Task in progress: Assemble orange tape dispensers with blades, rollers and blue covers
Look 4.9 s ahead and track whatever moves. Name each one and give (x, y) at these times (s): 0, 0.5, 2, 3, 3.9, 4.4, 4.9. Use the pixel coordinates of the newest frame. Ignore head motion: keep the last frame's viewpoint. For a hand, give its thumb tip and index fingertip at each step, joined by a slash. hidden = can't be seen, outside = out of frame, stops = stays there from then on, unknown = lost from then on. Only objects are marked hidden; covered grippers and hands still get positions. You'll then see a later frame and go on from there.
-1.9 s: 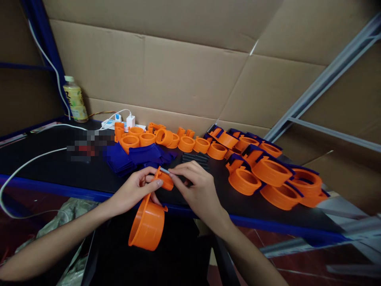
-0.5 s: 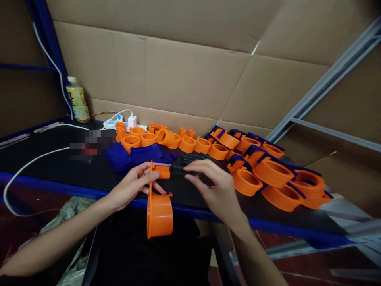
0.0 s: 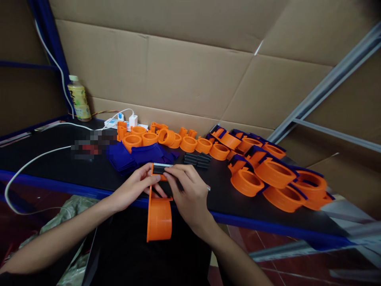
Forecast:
orange tape dispenser body: (159, 211) (138, 206) (142, 213) (158, 213) (142, 220) (160, 213) (163, 193)
serrated metal blade: (163, 165) (149, 158) (152, 164) (149, 168) (156, 174) hidden hidden
black roller: (160, 170) (148, 164) (151, 170) (153, 173) hidden hidden hidden
small blue side cap: hidden hidden (161, 173) (162, 171) (143, 181) (139, 176) (133, 173)
blue plastic cover: hidden hidden hidden hidden (141, 154) (145, 137) (158, 167)
left hand: (163, 175)/(164, 171) (145, 155)/(157, 172) (158, 175)/(156, 172) (148, 180)/(154, 163) (138, 181)/(168, 189) (145, 176)/(161, 170) (147, 174)/(144, 159)
right hand: (170, 175)/(164, 171) (184, 157)/(172, 146) (160, 185)/(162, 164) (164, 219)/(162, 201) (149, 149)/(147, 147) (153, 132)/(151, 131) (173, 178)/(160, 173)

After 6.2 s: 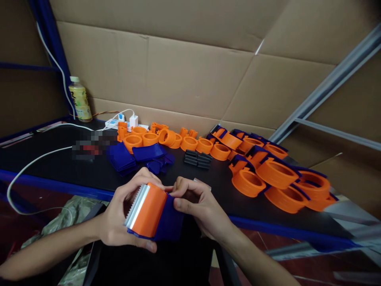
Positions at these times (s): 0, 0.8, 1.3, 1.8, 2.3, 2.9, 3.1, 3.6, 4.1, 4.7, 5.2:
orange tape dispenser body: (151, 210) (210, 172) (224, 171) stops
orange tape dispenser body: (204, 145) (204, 145) (204, 145) (205, 145) (206, 126) (149, 202) (146, 204) (146, 208) (150, 213) (151, 213) (151, 209)
serrated metal blade: hidden hidden hidden hidden hidden hidden hidden (202, 188) (173, 171) (161, 167) (164, 165)
blue plastic cover: (170, 219) (216, 153) (227, 154) (228, 158) stops
left hand: (153, 251)/(162, 189) (162, 185)/(164, 158) (165, 189)/(172, 168) (168, 192)/(178, 183) (165, 186)/(175, 177) (152, 166)/(161, 166) (153, 161)/(165, 169) (158, 165)/(165, 174) (165, 176)/(167, 175) (165, 176)/(167, 174) (162, 172)/(166, 170)
right hand: (172, 201)/(176, 199) (220, 166)/(220, 157) (231, 163)/(237, 166) (208, 145)/(208, 141) (209, 135)/(213, 135) (195, 191)/(189, 178) (206, 194)/(199, 183) (217, 196)/(210, 188) (181, 175)/(176, 168) (166, 166)/(168, 169) (183, 144)/(189, 150)

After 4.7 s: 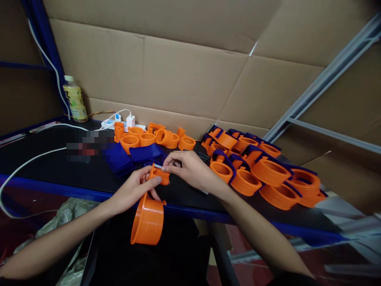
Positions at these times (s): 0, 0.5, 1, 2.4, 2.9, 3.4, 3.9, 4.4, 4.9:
orange tape dispenser body: (149, 213) (149, 210) (150, 209) (141, 214) (137, 203) (138, 204) (138, 207) (139, 207) (142, 212)
serrated metal blade: (159, 167) (161, 165) (161, 165) (158, 168) (143, 154) (141, 155) (143, 157) (145, 158) (151, 163)
black roller: hidden hidden hidden (155, 173) (143, 160) (141, 161) (146, 163) (145, 163) (150, 169)
small blue side cap: hidden hidden hidden hidden hidden hidden (174, 178) (171, 172) (166, 170)
left hand: (162, 176)/(165, 174) (160, 172)/(163, 170) (159, 172)/(162, 169) (158, 174)/(157, 176) (138, 156)/(155, 169) (143, 160)/(156, 169) (145, 160)/(156, 173) (149, 164)/(155, 172) (158, 171)/(154, 171)
right hand: (164, 166)/(165, 169) (180, 144)/(186, 150) (197, 150)/(198, 145) (168, 184)/(156, 180) (166, 179)/(160, 169) (163, 181)/(162, 174) (165, 183)/(169, 181) (173, 181)/(169, 165) (169, 171)/(166, 165)

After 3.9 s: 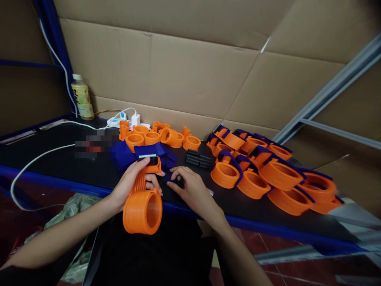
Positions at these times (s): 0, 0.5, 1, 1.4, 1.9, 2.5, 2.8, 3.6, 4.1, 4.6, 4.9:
orange tape dispenser body: (143, 205) (144, 206) (146, 211) (147, 212) (143, 213) (151, 215) (166, 220) (148, 197) (167, 213) (170, 197) (173, 185)
serrated metal blade: (148, 156) (150, 156) (156, 162) (156, 164) (156, 163) (158, 169) hidden hidden hidden hidden hidden
black roller: (151, 161) (150, 162) (155, 167) (153, 169) (155, 169) (156, 175) (164, 180) hidden hidden hidden hidden
small blue side cap: (178, 178) (176, 172) (170, 169) (168, 169) (167, 169) (168, 179) (177, 180) (157, 175) (145, 173) (142, 167) (144, 166)
blue plastic cover: hidden hidden hidden hidden hidden hidden hidden hidden (144, 151) (150, 134) (168, 160)
left hand: (149, 158)/(161, 172) (154, 163)/(160, 170) (162, 170)/(158, 170) (163, 168)/(158, 170) (162, 175)/(158, 172) (161, 187)/(163, 171) (156, 182)/(170, 162) (136, 154)/(157, 154) (144, 169)/(162, 164) (148, 169)/(152, 163) (153, 169)/(148, 162)
right hand: (169, 182)/(173, 181) (177, 181)/(174, 165) (174, 170)/(171, 164) (166, 170)/(169, 163) (162, 176)/(168, 163) (167, 186)/(169, 165) (185, 185)/(179, 174) (162, 140)/(163, 152) (149, 144)/(148, 144) (163, 130)/(159, 125) (184, 164)/(178, 158)

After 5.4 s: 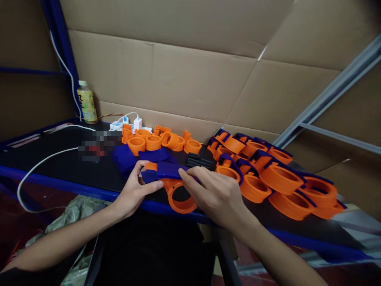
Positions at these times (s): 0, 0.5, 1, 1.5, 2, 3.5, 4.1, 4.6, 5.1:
orange tape dispenser body: (177, 193) (171, 199) (154, 204) (159, 219) (162, 232) (173, 225) (174, 216) (156, 218) (203, 146)
serrated metal blade: hidden (139, 174) (141, 200) (144, 217) (147, 235) (151, 267) (142, 239) (136, 219) hidden
small blue side cap: (149, 176) (144, 184) (146, 224) (150, 245) hidden hidden hidden (152, 246) (186, 123)
blue plastic cover: (170, 171) (170, 177) (179, 210) (183, 220) (185, 230) (191, 234) (189, 235) (179, 217) (204, 129)
left hand: (161, 181)/(153, 164) (158, 182)/(151, 164) (164, 229)/(164, 183) (164, 243)/(169, 192) (165, 280)/(170, 210) (161, 265)/(178, 243) (164, 256)/(186, 273) (161, 251)/(153, 190) (153, 169)/(163, 156)
right hand: (190, 178)/(179, 174) (184, 190)/(181, 187) (179, 195)/(177, 191) (182, 201)/(182, 200) (189, 208)/(188, 207) (197, 240)/(191, 228) (192, 243)/(191, 229) (176, 233)/(181, 210) (199, 136)/(197, 132)

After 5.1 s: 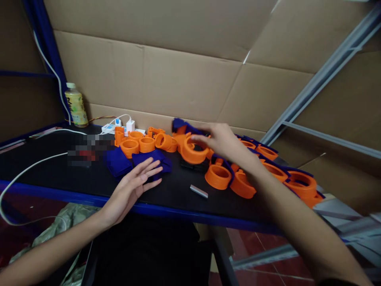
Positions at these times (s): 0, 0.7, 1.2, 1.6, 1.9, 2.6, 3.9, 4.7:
orange tape dispenser body: (180, 141) (180, 141) (183, 145) (182, 139) hidden (142, 208) (149, 209) (148, 213)
small blue side cap: (178, 125) (187, 138) stops
blue plastic cover: (195, 130) hidden hidden hidden (199, 140) stops
left hand: (146, 172)/(156, 158) (163, 196)/(174, 194) (165, 197)/(176, 194) (165, 199)/(176, 195) (157, 181)/(169, 175) (151, 169)/(163, 173) (155, 175)/(161, 172) (161, 179)/(163, 173)

